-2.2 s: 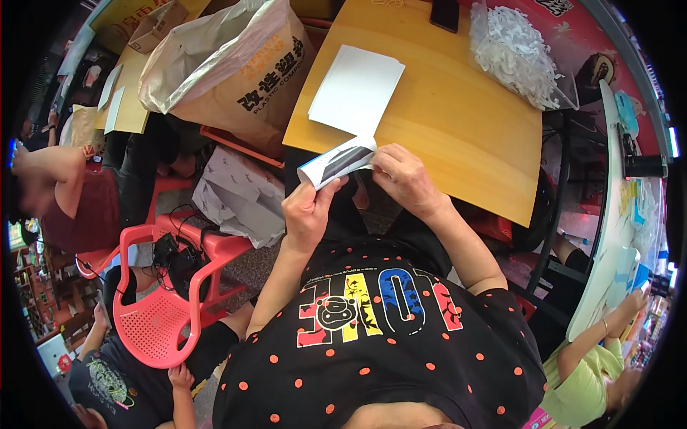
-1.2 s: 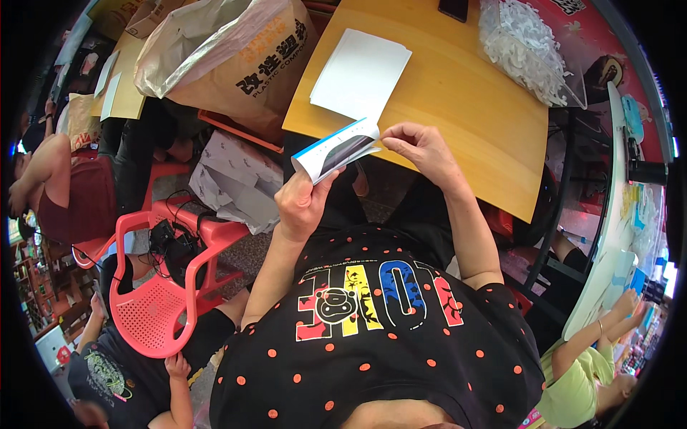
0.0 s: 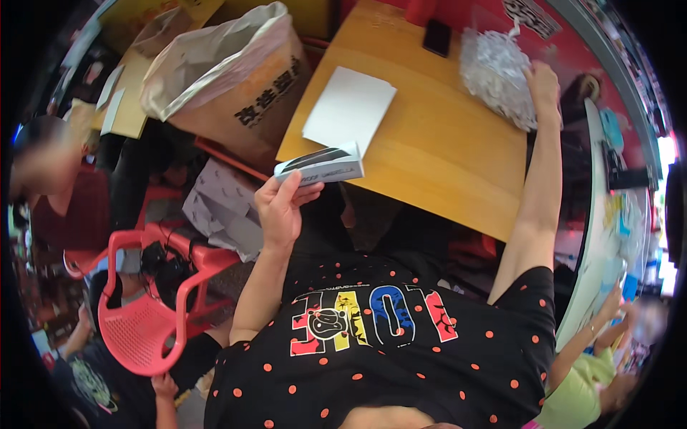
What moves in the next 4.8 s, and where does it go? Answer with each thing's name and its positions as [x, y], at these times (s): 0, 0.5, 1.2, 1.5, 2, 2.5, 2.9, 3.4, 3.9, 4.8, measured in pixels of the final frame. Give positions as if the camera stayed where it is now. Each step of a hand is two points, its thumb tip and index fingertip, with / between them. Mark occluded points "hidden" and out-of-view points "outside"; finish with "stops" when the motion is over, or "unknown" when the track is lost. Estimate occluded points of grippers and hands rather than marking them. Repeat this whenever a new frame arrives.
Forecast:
printed umbrella paper sleeve: [321, 166] [322, 161] [329, 164] [339, 162] [338, 162] [338, 167] [246, 120] hidden hidden hidden
printed umbrella paper sleeve: [349, 108] [349, 108] [349, 108] [349, 108] [349, 108] [349, 108] [349, 108] [349, 108] [344, 111] [340, 190]
left hand: [294, 174]/[304, 170] [298, 164]/[310, 161] [311, 172]/[320, 165] [328, 171]/[330, 166] [324, 165]/[330, 167] [318, 174]/[317, 184] [221, 150]/[222, 158] [189, 118]/[182, 115] [297, 182]/[308, 179] [322, 201]/[340, 196]
right hand: [524, 65]/[526, 64] [361, 157]/[364, 152] [365, 158]/[361, 149] [355, 160]/[353, 154] [356, 156]/[354, 153] [367, 146]/[357, 158] [420, 134]/[400, 132] [359, 154]/[363, 136] [360, 157]/[355, 153] [370, 165]/[364, 167]

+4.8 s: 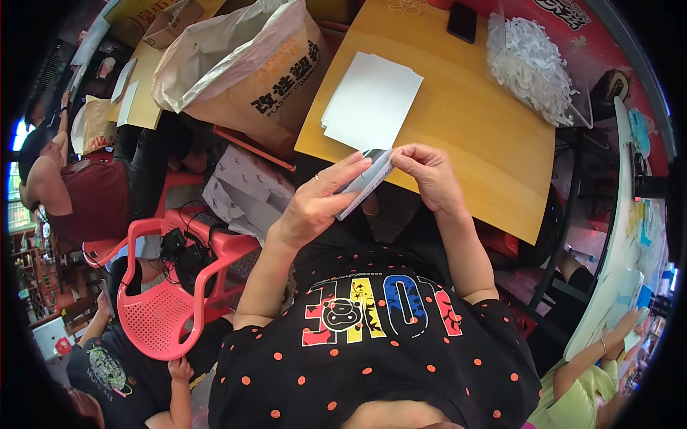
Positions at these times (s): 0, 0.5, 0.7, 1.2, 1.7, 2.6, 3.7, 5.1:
printed umbrella paper sleeve: [364, 182] [363, 167] [364, 166] [358, 167] [354, 167] [347, 165] stops
left hand: [344, 193]/[363, 190] [340, 187]/[350, 179] [335, 184]/[351, 172] [341, 182]/[348, 171] [338, 177]/[346, 170] [338, 175]/[349, 169] [346, 184]/[348, 171] [337, 191]/[341, 175]
right hand: [396, 158]/[390, 159] [400, 156]/[398, 153] [401, 157]/[401, 154] [394, 157]/[402, 156] [395, 159]/[393, 152] [391, 169]/[390, 157] [389, 175]/[395, 173] [369, 280]/[371, 277]

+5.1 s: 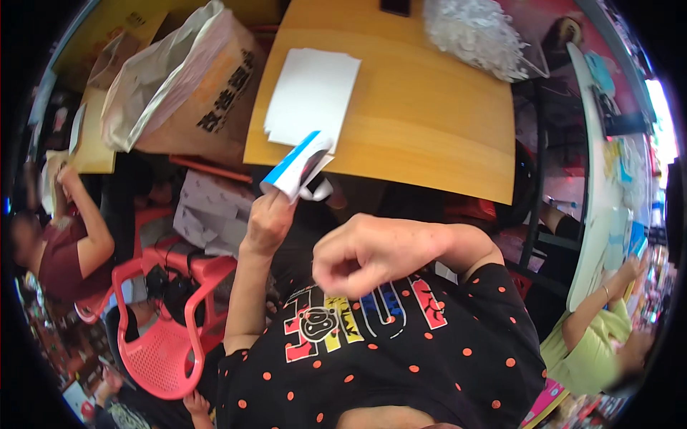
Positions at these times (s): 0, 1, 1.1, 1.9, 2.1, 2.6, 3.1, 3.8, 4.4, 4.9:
printed umbrella paper sleeve: [297, 165] [275, 163] [280, 160] [288, 153] [295, 152] [302, 147] [305, 144] [303, 141] [148, 100] hidden
printed umbrella paper sleeve: [312, 97] [312, 97] [312, 97] [312, 97] [312, 97] [312, 97] [312, 97] [312, 97] [312, 97] [287, 144]
white adhesive backing strip: [318, 192] outside outside hidden hidden hidden hidden hidden hidden hidden
left hand: [295, 194]/[294, 178] [256, 179]/[266, 165] [255, 178]/[266, 164] [257, 166]/[274, 159] [264, 164]/[282, 155] [284, 160]/[291, 150] [285, 151]/[296, 150] [266, 159]/[275, 156] [162, 141]/[152, 138] [236, 164]/[287, 155]
right hand: [337, 280]/[339, 277] [458, 12]/[436, 12] outside [323, 142]/[327, 136] [333, 133]/[334, 134] [308, 142]/[328, 112] [320, 133]/[330, 112] [349, 118]/[338, 101] [334, 150]/[332, 120] [341, 163]/[326, 154]

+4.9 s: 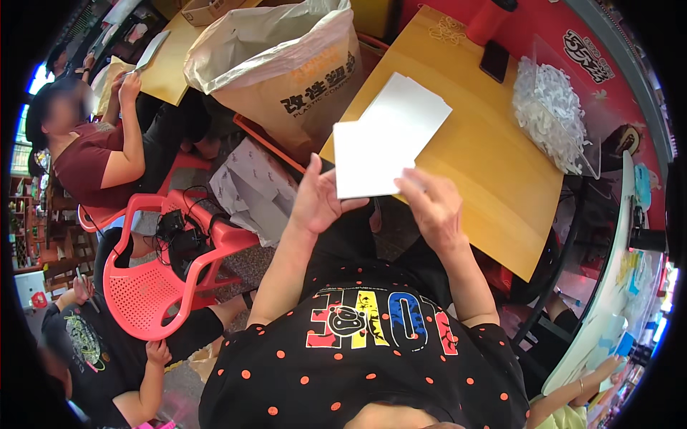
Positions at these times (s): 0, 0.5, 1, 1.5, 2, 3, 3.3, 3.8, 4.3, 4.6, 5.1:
printed umbrella paper sleeve: [374, 159] [377, 190] [392, 196] [385, 192] [386, 186] [386, 184] [385, 184] [381, 186] [378, 183] [375, 179] [372, 179]
left hand: [311, 155]/[360, 166] [347, 200]/[365, 196] [343, 197]/[354, 191] [360, 214]/[373, 204] [364, 200]/[374, 191] [365, 195]/[377, 187] [367, 195]/[377, 187] [362, 193]/[372, 188] [360, 190]/[369, 185] stops
right hand: [411, 194]/[404, 182] [419, 191]/[415, 192] [424, 186]/[423, 181] [420, 192]/[419, 187] [417, 187]/[427, 186] [416, 182]/[417, 175] [415, 182]/[416, 174] [409, 185]/[408, 178] [403, 185]/[402, 178] [410, 190]/[414, 181] [407, 192]/[408, 187]

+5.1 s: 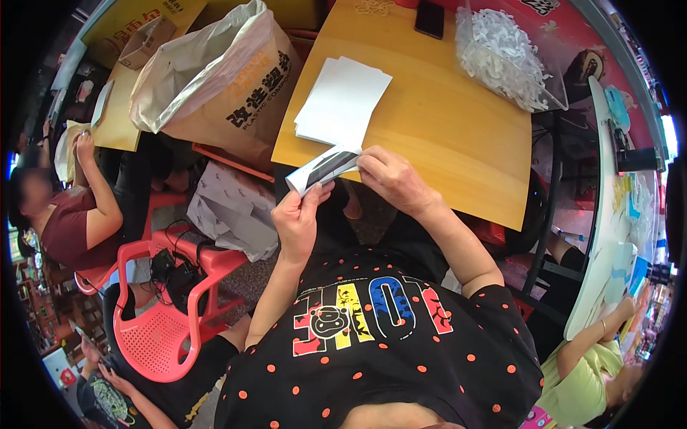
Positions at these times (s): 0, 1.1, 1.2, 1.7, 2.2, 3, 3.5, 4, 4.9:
printed umbrella paper sleeve: [324, 169] [319, 171] [320, 171] [322, 172] [320, 174] [303, 166] [312, 154] [322, 157] [331, 159]
white adhesive backing strip: hidden hidden hidden [351, 175] [350, 176] [483, 20] hidden hidden hidden
left hand: [317, 185]/[322, 175] [315, 190]/[315, 181] [317, 192]/[317, 181] [318, 190]/[316, 181] [319, 195]/[316, 183] [280, 183]/[285, 171] [283, 165]/[291, 156] [298, 167]/[307, 158] [317, 161]/[320, 159]
right hand: [365, 173]/[364, 167] [366, 162]/[365, 158] [366, 168]/[364, 166] [359, 173]/[362, 175] [358, 192]/[361, 185] [500, 17]/[488, 18] [367, 147]/[370, 138] [362, 144]/[365, 146] [354, 151]/[350, 156]

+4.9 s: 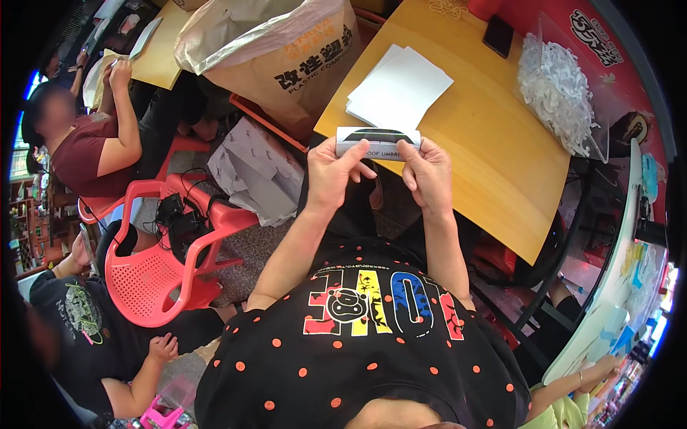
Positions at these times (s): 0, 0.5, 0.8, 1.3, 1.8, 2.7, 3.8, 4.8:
printed umbrella paper sleeve: [378, 144] [376, 155] [368, 152] [232, 9] hidden hidden hidden hidden
printed umbrella paper sleeve: [399, 89] [399, 89] [399, 89] [399, 89] [398, 89] [382, 163] [383, 141] [380, 153]
left hand: [363, 142]/[366, 141] [339, 147]/[341, 153] [327, 144]/[328, 151] [208, 39]/[212, 38] [322, 164]/[327, 158] [344, 160]/[360, 151] [316, 145]/[316, 125] [361, 165]/[364, 161]
right hand: [402, 142]/[397, 146] [410, 141]/[405, 153] [428, 131]/[413, 148] [421, 130]/[413, 132] [401, 135]/[402, 129] [428, 176]/[425, 175] [422, 158]/[421, 154] [418, 150]/[420, 146]

